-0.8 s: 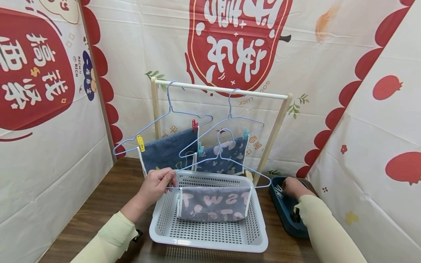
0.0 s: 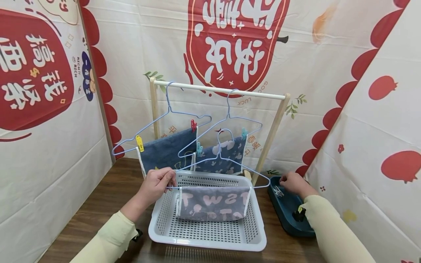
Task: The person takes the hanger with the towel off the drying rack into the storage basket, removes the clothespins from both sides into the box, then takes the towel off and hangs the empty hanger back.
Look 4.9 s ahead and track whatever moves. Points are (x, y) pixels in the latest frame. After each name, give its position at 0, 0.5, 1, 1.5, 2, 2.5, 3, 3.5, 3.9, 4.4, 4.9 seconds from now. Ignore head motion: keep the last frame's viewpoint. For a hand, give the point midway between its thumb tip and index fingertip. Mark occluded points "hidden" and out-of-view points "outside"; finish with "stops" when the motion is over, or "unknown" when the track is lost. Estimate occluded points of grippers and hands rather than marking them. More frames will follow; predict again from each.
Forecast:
purple lettered towel: (213, 202) (213, 202) (214, 202) (211, 202) (211, 202) (210, 203) (211, 202) (211, 200) (211, 194) (211, 188) (213, 188)
right hand: (287, 183) (285, 164) (272, 161) (233, 185) (223, 189) (222, 191) (222, 190) (222, 186) (224, 181) (225, 175) (228, 169)

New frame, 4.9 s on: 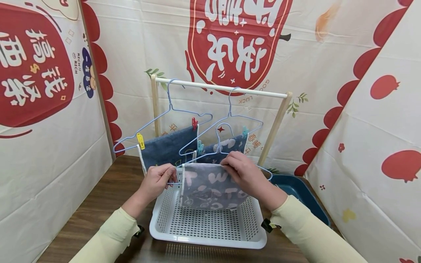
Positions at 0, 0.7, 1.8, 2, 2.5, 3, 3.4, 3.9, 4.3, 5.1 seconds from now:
purple lettered towel: (214, 186) (214, 184) (215, 178) (215, 177) (216, 174) (219, 172) (225, 175) (228, 178) (230, 177) (235, 188)
blue wire hanger: (219, 157) (219, 155) (219, 150) (219, 148) (220, 143) (220, 139) (219, 140) (217, 156) (217, 156) (218, 159)
right hand: (229, 167) (231, 163) (233, 157) (234, 156) (237, 152) (241, 147) (243, 144) (250, 140) (257, 138) (258, 146)

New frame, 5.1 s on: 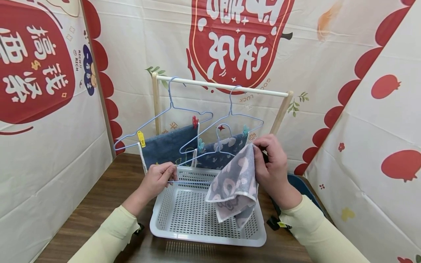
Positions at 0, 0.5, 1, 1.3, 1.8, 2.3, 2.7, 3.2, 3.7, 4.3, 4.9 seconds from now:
purple lettered towel: (236, 187) (234, 193) (228, 196) (229, 202) (219, 212) (212, 215) (210, 214) (211, 213) (217, 211) stops
right hand: (259, 145) (251, 156) (240, 166) (236, 173) (227, 196) (224, 211) (225, 218) (225, 215) (237, 192) (255, 191) (258, 193)

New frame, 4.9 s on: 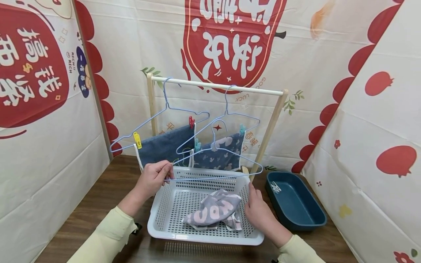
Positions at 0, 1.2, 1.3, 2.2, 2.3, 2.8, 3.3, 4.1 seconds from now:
blue wire hanger: (214, 155) (220, 140) (221, 138) (243, 112) (247, 110) (257, 110) (264, 118) (264, 124)
left hand: (179, 171) (184, 158) (185, 156) (212, 132) (216, 131) (232, 128) (241, 135) (243, 146)

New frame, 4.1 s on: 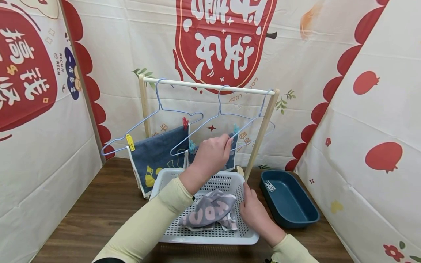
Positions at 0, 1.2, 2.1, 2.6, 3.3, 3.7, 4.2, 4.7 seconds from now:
blue wire hanger: (218, 121) (218, 121) (219, 121) (220, 121) (215, 113) (210, 111) (200, 107) (193, 106)
blue Mickey-pattern towel: (231, 157) (231, 157) (216, 153) (215, 153) (212, 150) (209, 148) (204, 148) (198, 155)
teal clothespin: (191, 147) hidden (193, 148) (192, 147) (188, 141) (181, 140) (168, 138) (158, 139)
teal clothespin: (236, 131) (236, 131) (237, 131) (236, 131) (234, 125) (233, 120) (228, 119) (225, 120)
left hand: (237, 145) (204, 130) (196, 143) (194, 144) (190, 137) (183, 135) (170, 132) (159, 132)

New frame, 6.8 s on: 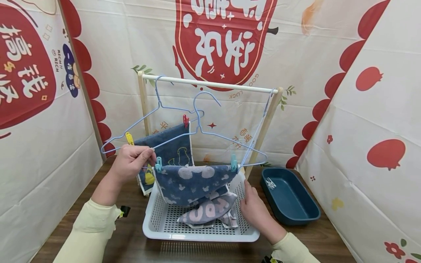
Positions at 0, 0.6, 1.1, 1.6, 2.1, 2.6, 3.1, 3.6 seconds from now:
blue wire hanger: (199, 141) (203, 149) (208, 155) (210, 159) stops
blue Mickey-pattern towel: (196, 184) (198, 189) (199, 193) (200, 198) (200, 202) stops
teal clothespin: (159, 164) (161, 170) (164, 175) (168, 177) stops
teal clothespin: (234, 164) (238, 173) (238, 179) (237, 181) stops
left hand: (160, 157) (163, 162) (167, 166) (171, 170) stops
right hand: (250, 189) (251, 189) (251, 189) (251, 189) (251, 189) (254, 193) (249, 184) (243, 178)

